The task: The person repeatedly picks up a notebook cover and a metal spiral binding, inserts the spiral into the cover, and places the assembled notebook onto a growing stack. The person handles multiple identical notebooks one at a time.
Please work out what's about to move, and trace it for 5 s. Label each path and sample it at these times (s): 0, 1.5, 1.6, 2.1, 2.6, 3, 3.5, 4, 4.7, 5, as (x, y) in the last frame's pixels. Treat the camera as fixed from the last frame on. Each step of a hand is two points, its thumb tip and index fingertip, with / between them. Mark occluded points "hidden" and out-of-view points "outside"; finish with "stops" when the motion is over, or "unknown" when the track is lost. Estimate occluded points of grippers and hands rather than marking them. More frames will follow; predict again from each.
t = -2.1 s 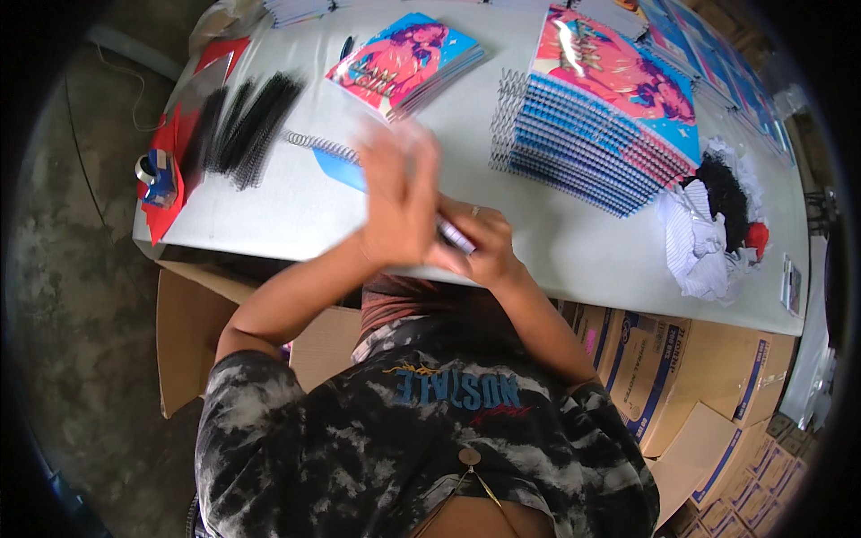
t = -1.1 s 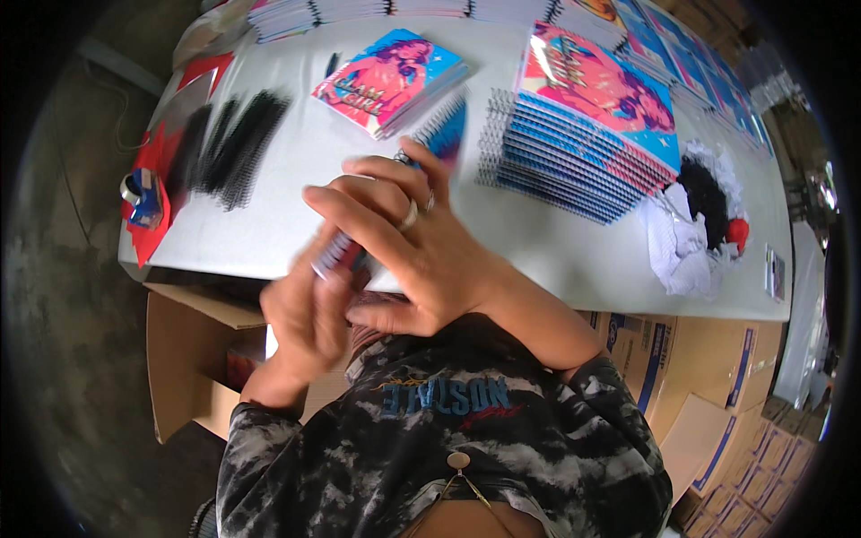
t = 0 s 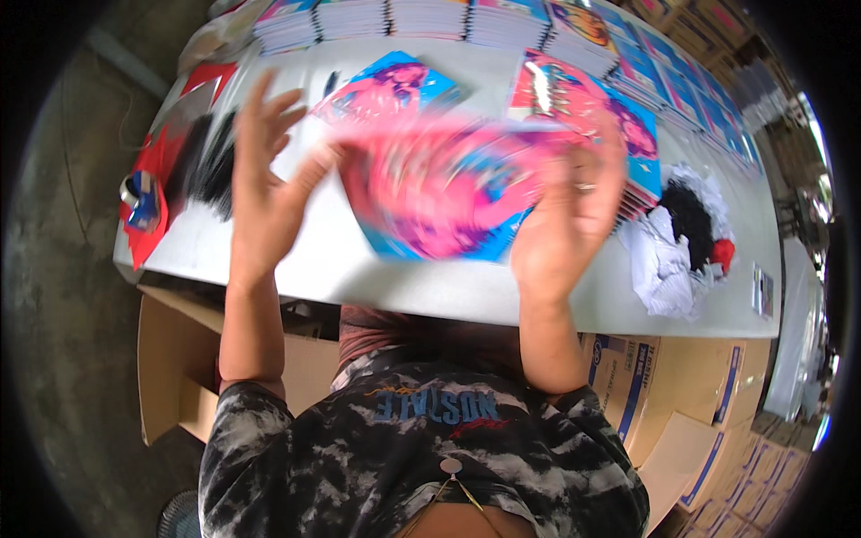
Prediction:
pink and blue Glam Girl notebook: (451, 186) (580, 117) stops
pink and blue Glam Girl notebook: (387, 90) (371, 197) (378, 180) (430, 217) (426, 216) (430, 210) (435, 204) (391, 250) (449, 224) (445, 218)
black metal spiral coil: (451, 126) hidden hidden (561, 146) stops
black metal spiral coil: hidden hidden hidden hidden hidden (241, 172) (296, 199) (294, 259) (322, 228) (306, 213)
left hand: (347, 145)/(299, 97) (300, 276)/(305, 263) (298, 268)/(273, 240) (370, 213)/(356, 191) (276, 158)/(260, 145) (267, 143)/(262, 148) (325, 164)/(327, 182) (347, 276)/(339, 259) (368, 200)/(368, 197) (346, 178)/(348, 201)
right hand: (558, 164)/(588, 128) (408, 261)/(406, 212) (402, 245)/(391, 211) (467, 218)/(474, 199) (465, 227)/(463, 221) (469, 224)/(465, 199) (473, 216)/(470, 192) (402, 289)/(442, 199) (487, 230)/(486, 208) (489, 226)/(487, 206)

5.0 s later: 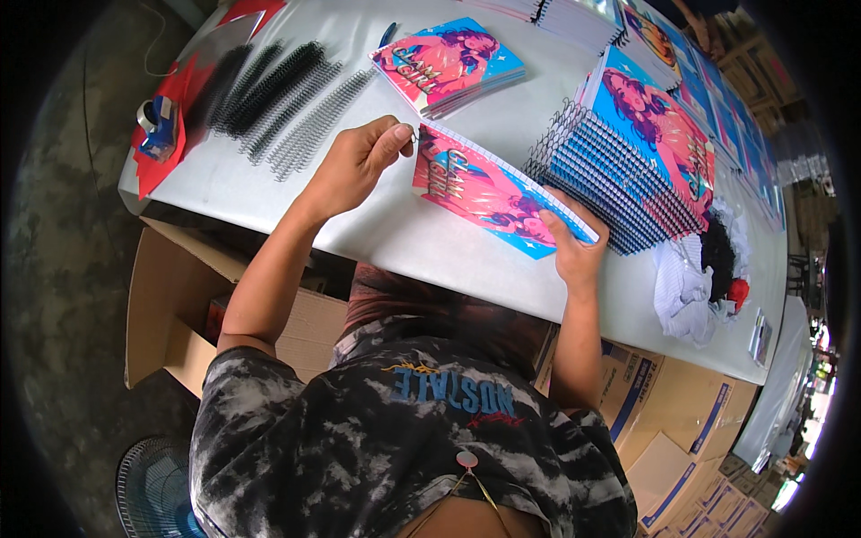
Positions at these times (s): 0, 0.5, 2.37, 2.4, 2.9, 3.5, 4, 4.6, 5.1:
pink and blue Glam Girl notebook: (492, 194) (487, 197) (528, 194) (529, 193) (527, 196) (528, 192) (529, 191) (523, 193) (521, 196)
black metal spiral coil: (352, 159) (350, 130) (413, 203) (420, 198) (398, 147) (398, 132) (403, 195) (394, 133) (387, 120)
left hand: (407, 129)/(400, 155) (409, 132)/(414, 106) (386, 172)/(414, 139) (391, 189)/(424, 165) (436, 141)/(436, 150) (454, 117)/(440, 123) (404, 179)/(426, 161) (448, 117)/(435, 130) (454, 114)/(434, 122)
right hand: (544, 212)/(545, 192) (539, 221)/(538, 201) (573, 220)/(578, 201) (573, 221)/(578, 202) (574, 224)/(578, 205) (571, 223)/(577, 201) (573, 221)/(578, 201) (568, 222)/(573, 200) (567, 225)/(570, 204)

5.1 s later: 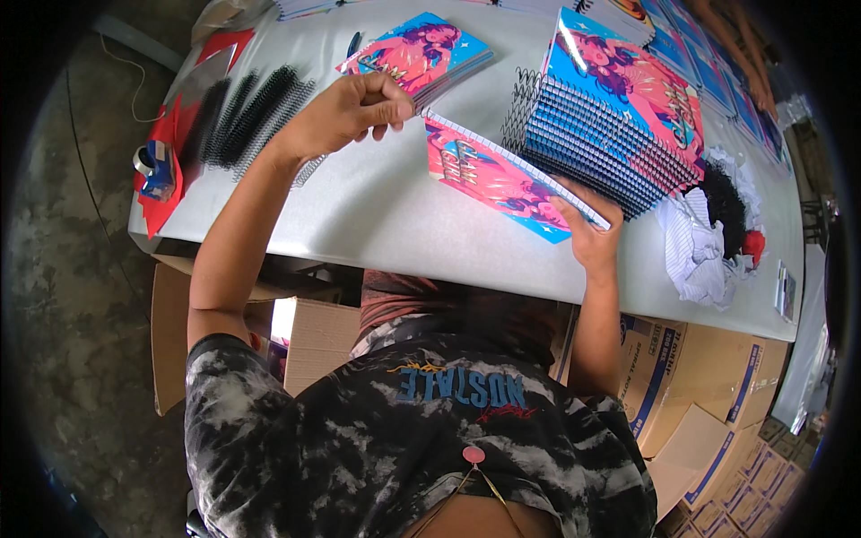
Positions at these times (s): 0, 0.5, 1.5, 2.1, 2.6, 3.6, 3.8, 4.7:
pink and blue Glam Girl notebook: (502, 178) (492, 182) (462, 198) (459, 197) (433, 217) (396, 222) (449, 209) (419, 216)
black metal spiral coil: (352, 128) (352, 116) (325, 128) (314, 131) (326, 156) (296, 176) (348, 133) (346, 169)
left hand: (415, 109)/(399, 121) (415, 126)/(417, 103) (387, 153)/(381, 135) (408, 168)/(380, 93) (412, 252)/(381, 182) (385, 15)/outside (416, 230)/(380, 132) (433, 226)/(388, 137)
right hand: (554, 199)/(553, 177) (539, 205)/(538, 181) (507, 214)/(499, 191) (503, 215)/(495, 189) (490, 231)/(471, 201) (446, 237)/(431, 215) (480, 217)/(469, 192) (460, 224)/(445, 197)

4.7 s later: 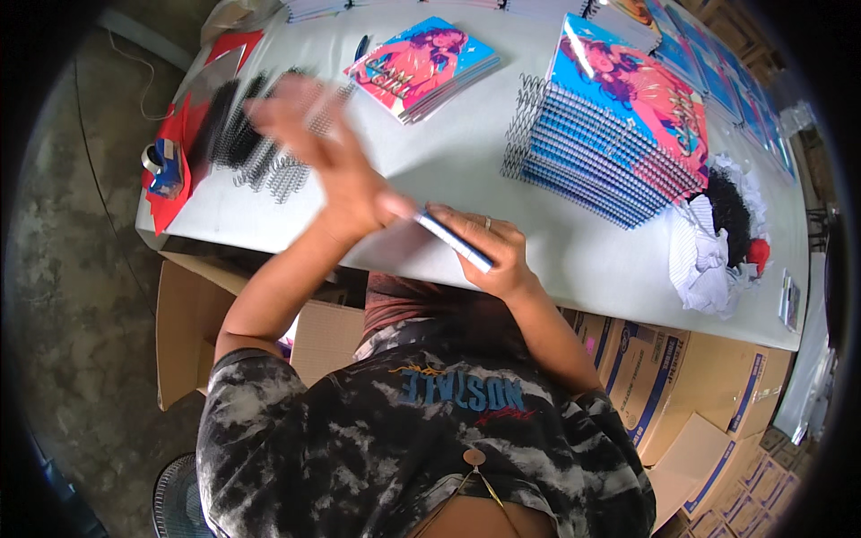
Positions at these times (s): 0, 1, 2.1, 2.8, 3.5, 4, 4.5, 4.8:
pink and blue Glam Girl notebook: (424, 219) (412, 175) (370, 193) (385, 174) (582, 71) (639, 91) stops
pink and blue Glam Girl notebook: (420, 65) (420, 65) (420, 65) (420, 65) (420, 65) (420, 65) (424, 37) (417, 45)
black metal spiral coil: (352, 172) (407, 160) (419, 139) (404, 113) outside (659, 56) hidden hidden
left hand: (437, 230)/(394, 141) (473, 299)/(477, 218) (341, 149)/(350, 128) (326, 148)/(316, 127) (478, 40)/outside (581, 55)/(550, 49) (455, 93)/(430, 49) (439, 102)/(426, 61)
right hand: (465, 228)/(450, 201) (456, 225)/(451, 187) (367, 151)/(371, 130) (486, 147)/(499, 126) (734, 149)/(732, 124) (713, 163)/(707, 146) (711, 176)/(709, 160) (624, 210)/(653, 193)

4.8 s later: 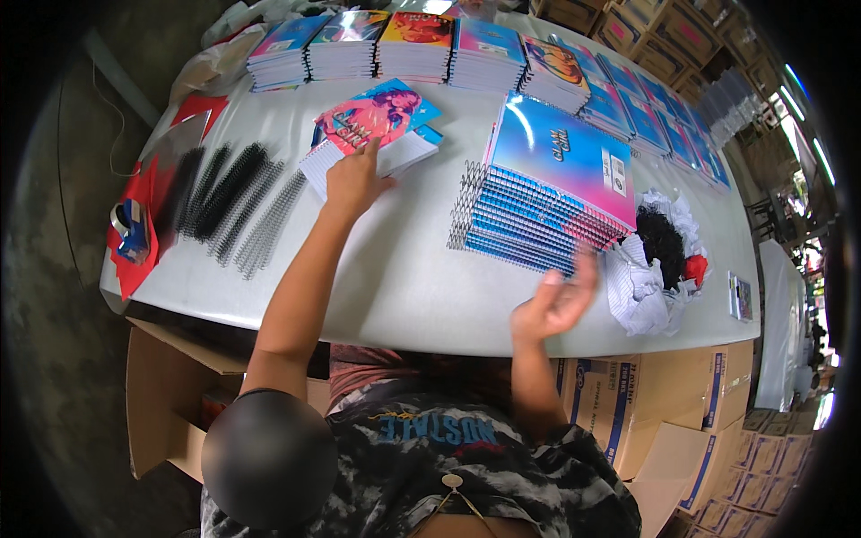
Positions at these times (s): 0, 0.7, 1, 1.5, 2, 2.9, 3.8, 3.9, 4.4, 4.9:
pink and blue Glam Girl notebook: (369, 128) (357, 268) (358, 281) (382, 323) (397, 275) (400, 269) (397, 261) stops
black metal spiral coil: hidden hidden hidden hidden hidden (250, 223) (267, 243) (248, 224) (281, 248) (278, 251)
left hand: (386, 182)/(375, 143) (335, 352)/(354, 331) (339, 359)/(348, 327) (356, 370)/(365, 349) (342, 285)/(337, 263) (253, 187)/(246, 191) (277, 210)/(261, 210) (265, 202)/(252, 203) (302, 216)/(307, 227) (307, 206)/(307, 245)
right hand: (555, 268)/(579, 248) (449, 230)/(406, 235) (425, 286)/(420, 276) (439, 288)/(417, 292) (436, 280)/(440, 265) (448, 274)/(441, 247) (445, 270)/(438, 245) (444, 271)/(438, 245) (448, 263)/(445, 238) (446, 270)/(440, 249)

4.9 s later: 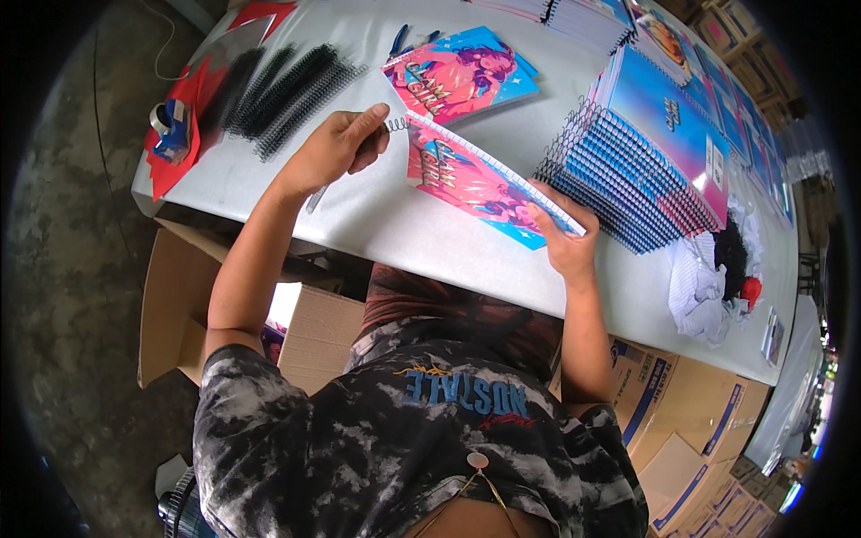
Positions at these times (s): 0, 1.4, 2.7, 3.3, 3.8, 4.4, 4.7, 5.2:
pink and blue Glam Girl notebook: (484, 183) (467, 205) (454, 237) (468, 238) (431, 181) (421, 245) (435, 237) (480, 231)
black metal spiral coil: (343, 151) (346, 123) (361, 149) (400, 171) (421, 162) (450, 195) (485, 201) (535, 212)
left hand: (387, 106)/(378, 149) (406, 148)/(407, 88) (450, 271)/(437, 181) (469, 301)/(476, 208) (478, 308)/(498, 220) (350, 175)/(353, 152) (406, 169)/(414, 158) (448, 173)/(455, 165)
right hand: (531, 209)/(529, 184) (516, 228)/(506, 203) (483, 251)/(484, 223) (478, 241)/(478, 209) (469, 233)/(474, 195) (397, 205)/(405, 154) (436, 189)/(441, 177) (477, 195)/(495, 176)

